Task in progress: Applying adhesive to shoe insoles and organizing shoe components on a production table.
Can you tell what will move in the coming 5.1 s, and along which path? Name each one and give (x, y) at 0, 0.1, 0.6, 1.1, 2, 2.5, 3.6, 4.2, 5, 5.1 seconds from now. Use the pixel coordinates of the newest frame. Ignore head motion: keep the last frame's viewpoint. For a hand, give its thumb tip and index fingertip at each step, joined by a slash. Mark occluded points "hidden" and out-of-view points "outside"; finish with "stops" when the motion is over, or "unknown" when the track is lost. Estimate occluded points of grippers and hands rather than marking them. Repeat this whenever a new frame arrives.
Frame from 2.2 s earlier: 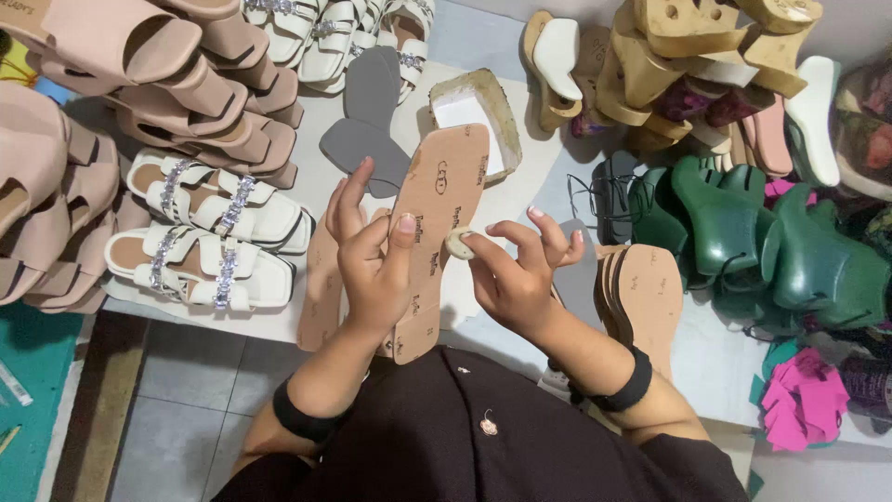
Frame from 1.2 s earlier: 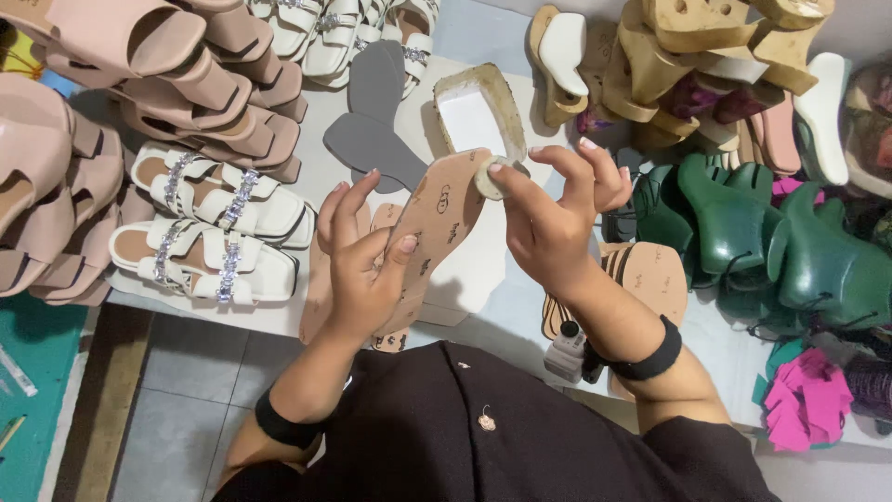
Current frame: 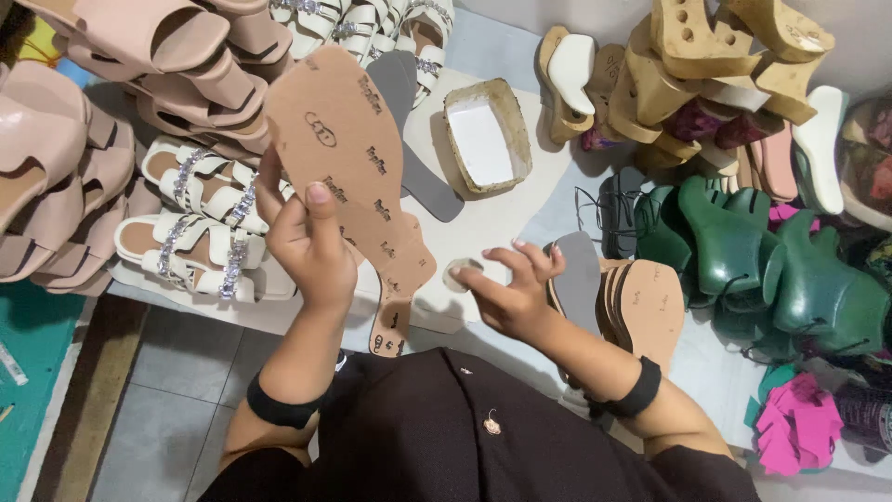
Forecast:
tan insole with black printed logos: (351, 174) (382, 185) (323, 162) (325, 176) (395, 146) (420, 170) (443, 210) (425, 216) (425, 227) (435, 228)
small round glue sponge: (461, 273) (465, 249) (458, 241) (490, 145) (473, 209) (427, 241) (464, 241) (525, 195) (513, 192) (504, 182)
left hand: (320, 189)/(343, 176) (354, 196)/(369, 189) (282, 189)/(316, 191) (298, 189)/(313, 185) (374, 164)/(390, 175) (403, 204)/(423, 220) (432, 246)/(430, 185) (419, 251)/(397, 202) (420, 262)/(398, 220) (419, 266)/(403, 223)
right hand: (468, 277)/(453, 276) (475, 250)/(464, 248) (469, 246)/(456, 241) (495, 155)/(497, 146) (480, 226)/(475, 209) (440, 267)/(428, 250) (480, 242)/(473, 234) (549, 191)/(531, 193) (533, 186)/(517, 186) (530, 187)/(510, 180)

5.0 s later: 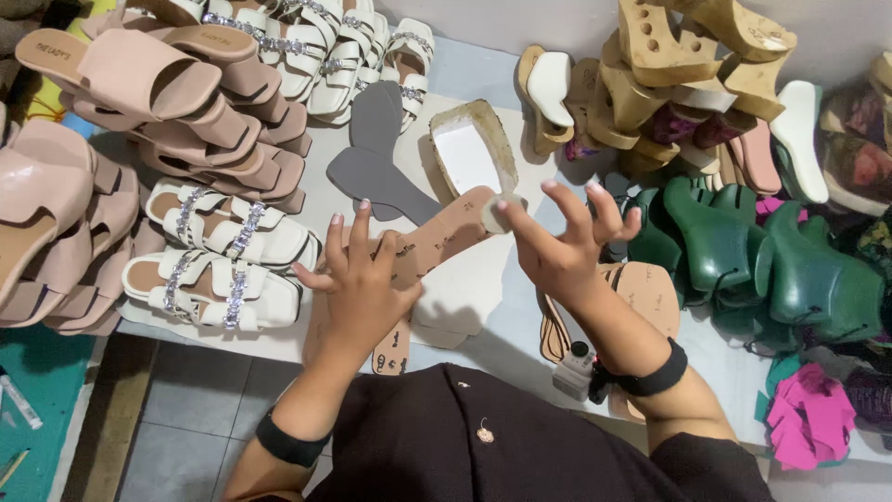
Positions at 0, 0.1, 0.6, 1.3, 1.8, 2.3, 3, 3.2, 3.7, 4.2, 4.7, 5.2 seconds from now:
tan insole with black printed logos: (421, 251) (430, 251) (421, 226) (458, 239) (421, 271) (423, 266) (407, 243) (381, 242) (376, 251) (340, 228) (333, 225) (330, 215)
small round glue sponge: (499, 213) (490, 204) (473, 245) (456, 264) (458, 270) (454, 198) (437, 254) (431, 291) (408, 248) (431, 291) (424, 268) (405, 312)
left hand: (418, 284)/(394, 246) (418, 289)/(399, 249) (414, 276)/(385, 244) (418, 267)/(417, 231) (426, 255)/(415, 252) (431, 247)/(421, 257) (407, 215)/(404, 223) (374, 216)/(371, 218) (366, 222)/(365, 225) (325, 209)/(330, 213) (303, 201)/(322, 206) (303, 195)/(319, 195)
right hand: (517, 206)/(502, 208) (515, 207)/(495, 203) (487, 257)/(477, 238) (467, 275)/(464, 265) (467, 280)/(457, 265) (478, 196)/(457, 192) (467, 246)/(446, 249) (460, 284)/(438, 286) (449, 240)/(416, 242) (458, 289)/(433, 288) (453, 260)/(430, 262) (426, 305)/(409, 307)

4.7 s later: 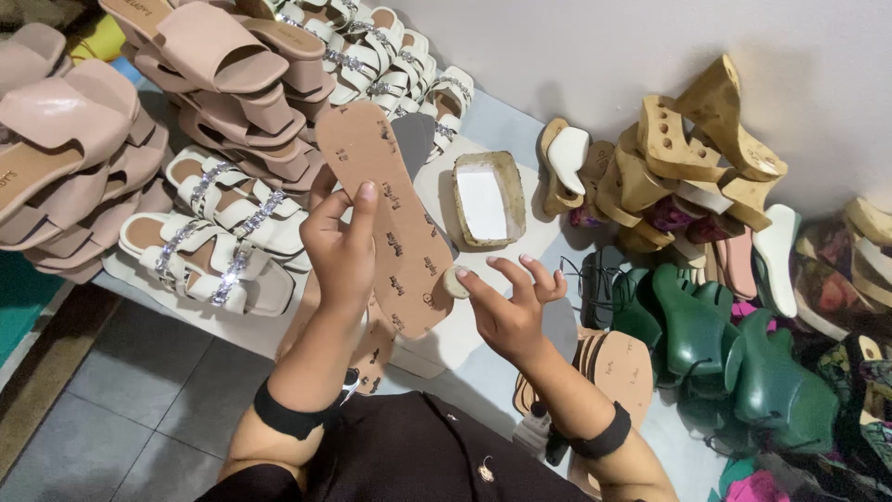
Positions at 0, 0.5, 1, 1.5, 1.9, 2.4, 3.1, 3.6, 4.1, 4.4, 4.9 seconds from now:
tan insole with black printed logos: (387, 220) (384, 212) (386, 210) (400, 217) (395, 269) (342, 327) (370, 327) (356, 327) (381, 295) (395, 292) (351, 318)
small round glue sponge: (457, 282) (421, 322) (460, 297) (435, 337) (523, 284) (474, 324) (444, 299) (451, 317) (459, 336) stops
left hand: (371, 192)/(381, 201) (369, 186)/(379, 191) (365, 181)/(374, 180) (390, 191)/(391, 194) (399, 258)/(389, 256) (338, 332)/(328, 333) (413, 376)/(415, 363) (403, 387)/(397, 369) (414, 387)/(413, 361) (387, 332)/(355, 291) (346, 331)/(343, 323)
right hand: (477, 283)/(460, 278) (436, 321)/(423, 319) (478, 306)/(467, 294) (451, 334)/(439, 327) (536, 290)/(539, 280) (484, 327)/(482, 318) (445, 300)/(442, 289) (360, 343)/(379, 304) (395, 288)/(398, 274) (421, 275)/(412, 263) (367, 298)/(360, 286)

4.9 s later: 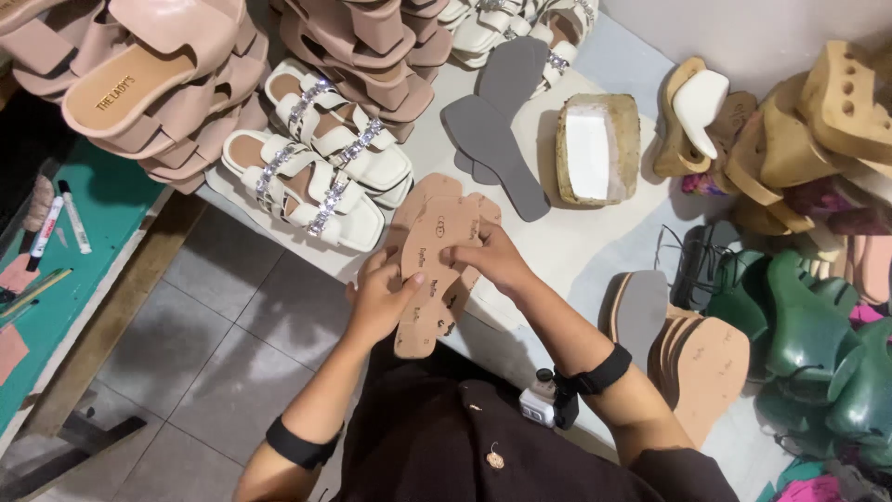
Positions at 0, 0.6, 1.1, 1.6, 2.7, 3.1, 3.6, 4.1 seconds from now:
tan insole with black printed logos: (432, 272) (409, 239) (410, 240) (410, 236) (420, 233) (419, 233) (433, 238) (433, 238)
tan insole with gray reverse side: (640, 314) (640, 314) (640, 314) (640, 314) (640, 314) (640, 314) (640, 314) (620, 326)
left hand: (423, 282)/(418, 272) (411, 290)/(397, 282) (400, 297)/(371, 264) (405, 289)/(378, 262) (410, 290)/(382, 263) (416, 291)/(383, 259) (518, 307)/(524, 275) (587, 361)/(611, 341)
right hand: (450, 253)/(442, 238) (450, 280)/(413, 241) (458, 241)/(414, 202) (455, 238)/(427, 179) (448, 237)/(472, 200) (482, 233)/(487, 192) (671, 343)/(702, 313) (607, 385)/(661, 385)

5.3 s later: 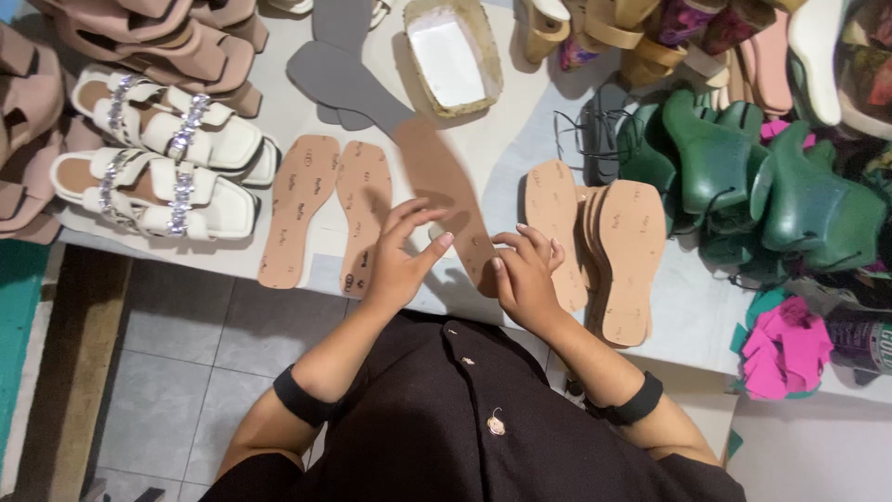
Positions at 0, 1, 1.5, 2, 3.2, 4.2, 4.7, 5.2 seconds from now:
small round glue sponge: hidden (449, 238) (452, 216) (462, 75) (464, 79) (384, 110) (395, 125) (416, 123)
tan insole with gray reverse side: (446, 202) (318, 210) (356, 195) (359, 189) (360, 189) (364, 182) (371, 195) (382, 193)
left hand: (449, 241)/(445, 218) (299, 225)/(310, 213) (333, 198)/(319, 165) (332, 182)/(312, 145) (333, 183)/(316, 151) (320, 202)/(312, 200) (322, 213)/(315, 209) (330, 212)/(326, 206)
right hand: (497, 264)/(491, 257) (441, 252)/(449, 224) (457, 219)/(449, 213) (460, 74)/(462, 70) (459, 80)/(459, 76) (395, 121)/(363, 128) (410, 131)/(375, 134) (430, 132)/(407, 137)

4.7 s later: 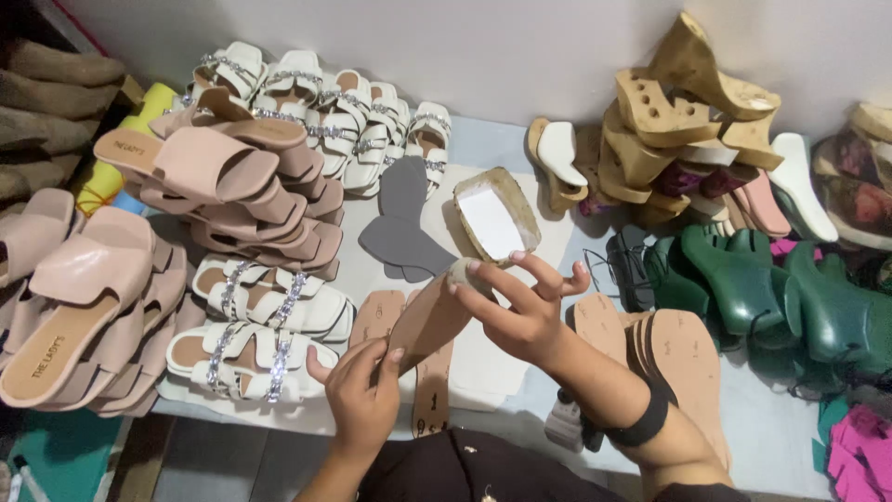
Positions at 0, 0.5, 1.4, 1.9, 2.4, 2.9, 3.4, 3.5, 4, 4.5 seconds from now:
small round glue sponge: (463, 273) (479, 270) (476, 286) (481, 292) (476, 276) (484, 249) (488, 261) (486, 264) (493, 261) (482, 272)
tan insole with gray reverse side: (428, 323) (438, 322) (420, 318) (430, 326) (394, 313) (425, 306) (426, 310) (428, 309) (438, 295) (435, 270)
left hand: (399, 351)/(391, 348) (406, 350)/(401, 344) (395, 351)/(386, 343) (400, 353)/(395, 343) (383, 344)/(383, 339) (399, 338)/(397, 332) (398, 342)/(398, 331) (401, 341)/(399, 333) (411, 328)/(413, 318) (410, 310)/(410, 297)
right hand: (480, 281)/(454, 287) (496, 279)/(478, 286) (493, 294)/(470, 296) (499, 296)/(473, 308) (499, 281)/(471, 286) (497, 262)/(479, 257) (491, 277)/(475, 272) (487, 277)/(473, 273) (497, 277)/(483, 271) (482, 287)/(470, 283)

